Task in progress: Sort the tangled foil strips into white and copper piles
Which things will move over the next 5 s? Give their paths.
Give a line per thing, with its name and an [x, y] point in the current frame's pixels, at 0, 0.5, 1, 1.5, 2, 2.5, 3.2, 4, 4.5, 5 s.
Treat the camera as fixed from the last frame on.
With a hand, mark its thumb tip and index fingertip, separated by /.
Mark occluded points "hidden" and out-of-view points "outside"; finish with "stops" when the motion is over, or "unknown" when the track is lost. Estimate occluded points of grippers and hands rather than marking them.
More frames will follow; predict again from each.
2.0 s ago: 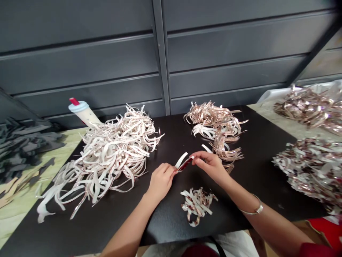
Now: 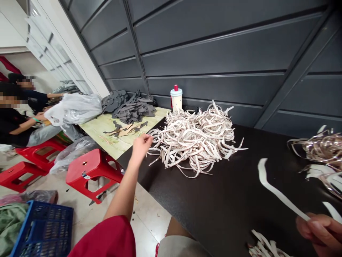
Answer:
curved copper and white foil strip: hidden hidden [259, 191] [234, 186] [235, 206] [237, 206] [285, 179] [273, 173] [271, 171] [266, 172]
pair of curved white strips: hidden [137, 150] [153, 153] [229, 199] [245, 208] [251, 210] [235, 192] [258, 210] [273, 205] [270, 208]
left hand: [154, 142]/[154, 143] [139, 145]/[137, 143] [161, 157]/[159, 158] [229, 193]/[220, 194] [247, 209]/[232, 204] [246, 209]/[244, 207] [242, 192]/[235, 194] [242, 186]/[233, 193] [271, 199]/[258, 191] [272, 201]/[267, 193]

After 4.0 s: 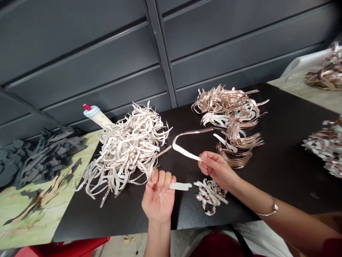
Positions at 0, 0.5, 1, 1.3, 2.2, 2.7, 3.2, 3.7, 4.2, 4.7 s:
curved copper and white foil strip: [176, 146] [175, 146] [174, 148] [174, 150] [172, 152] [171, 153] [171, 158] [171, 164] [172, 154] [174, 156]
pair of curved white strips: [170, 186] [169, 178] [168, 182] [168, 183] [167, 181] [166, 180] [171, 178] [171, 180] [168, 181] [88, 217]
left hand: [150, 180]/[155, 186] [164, 176]/[162, 174] [167, 176]/[165, 171] [166, 176]/[163, 171] [166, 176]/[164, 171] [164, 176]/[164, 171] [169, 172]/[169, 167] [169, 173]/[167, 170] [162, 176]/[166, 172] [90, 215]/[93, 212]
right hand: [202, 156]/[207, 165] [205, 153]/[211, 161] [204, 155]/[209, 162] [203, 155]/[209, 162] [203, 156]/[209, 165] [203, 158]/[209, 166] [202, 170]/[205, 175] [204, 175]/[204, 179] [206, 164]/[209, 170] [205, 164]/[211, 172]

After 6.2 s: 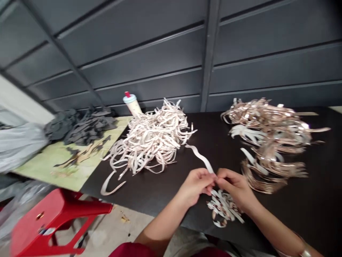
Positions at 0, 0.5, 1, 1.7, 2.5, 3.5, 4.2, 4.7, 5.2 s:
curved copper and white foil strip: [202, 158] [214, 155] [204, 161] [211, 154] [216, 152] [209, 156] [203, 160] [201, 158] [205, 162]
left hand: [218, 175]/[214, 181] [222, 172]/[213, 177] [220, 178]/[207, 180] [213, 172]/[212, 179] [212, 178]/[212, 183] [218, 181]/[217, 165] [217, 182]/[211, 172] [213, 175]/[210, 165] [220, 187]/[218, 171]
right hand: [216, 179]/[219, 187] [220, 178]/[218, 184] [215, 175]/[214, 182] [217, 174]/[215, 179] [217, 177]/[218, 176] [213, 172]/[213, 173] [220, 170]/[210, 161] [218, 173]/[209, 165] [216, 179]/[217, 172]

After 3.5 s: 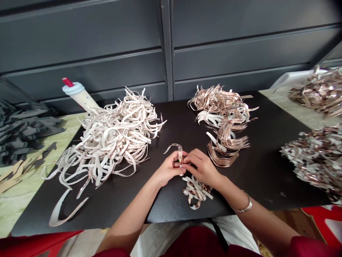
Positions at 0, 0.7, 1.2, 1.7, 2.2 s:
curved copper and white foil strip: [179, 148] [174, 154] [171, 152] [175, 155] [174, 178]
left hand: [189, 171]/[187, 156] [188, 173]/[182, 164] [184, 168]/[181, 157] [191, 177]/[188, 161] [194, 192]/[185, 165]
right hand: [184, 165]/[184, 164] [190, 160]/[180, 154] [188, 163]/[180, 158] [187, 170]/[188, 162] [182, 182]/[186, 185]

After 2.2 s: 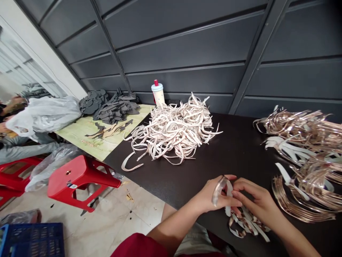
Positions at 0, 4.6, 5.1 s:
left hand: [247, 209]/[237, 178] [133, 163]/[129, 163] [132, 162]/[132, 162]

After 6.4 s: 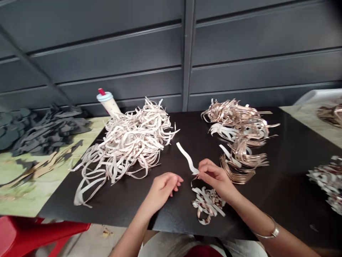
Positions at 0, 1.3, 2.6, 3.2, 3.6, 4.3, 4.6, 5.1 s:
curved copper and white foil strip: [189, 161] [193, 160] [201, 168] [196, 165] [195, 165] [193, 164] [181, 161] [170, 158]
left hand: [177, 176]/[180, 183] [201, 172]/[199, 171] [199, 179]/[192, 188] [195, 172]/[198, 167] [196, 170]/[200, 164] [193, 166]/[199, 166] [193, 169]/[196, 171] [192, 173]/[194, 176]
right hand: [199, 172]/[198, 178] [205, 175]/[198, 166] [200, 175]/[205, 179] [201, 170]/[198, 166] [203, 170]/[198, 164] [213, 178]/[208, 161] [212, 179]/[210, 162] [218, 169]/[216, 159]

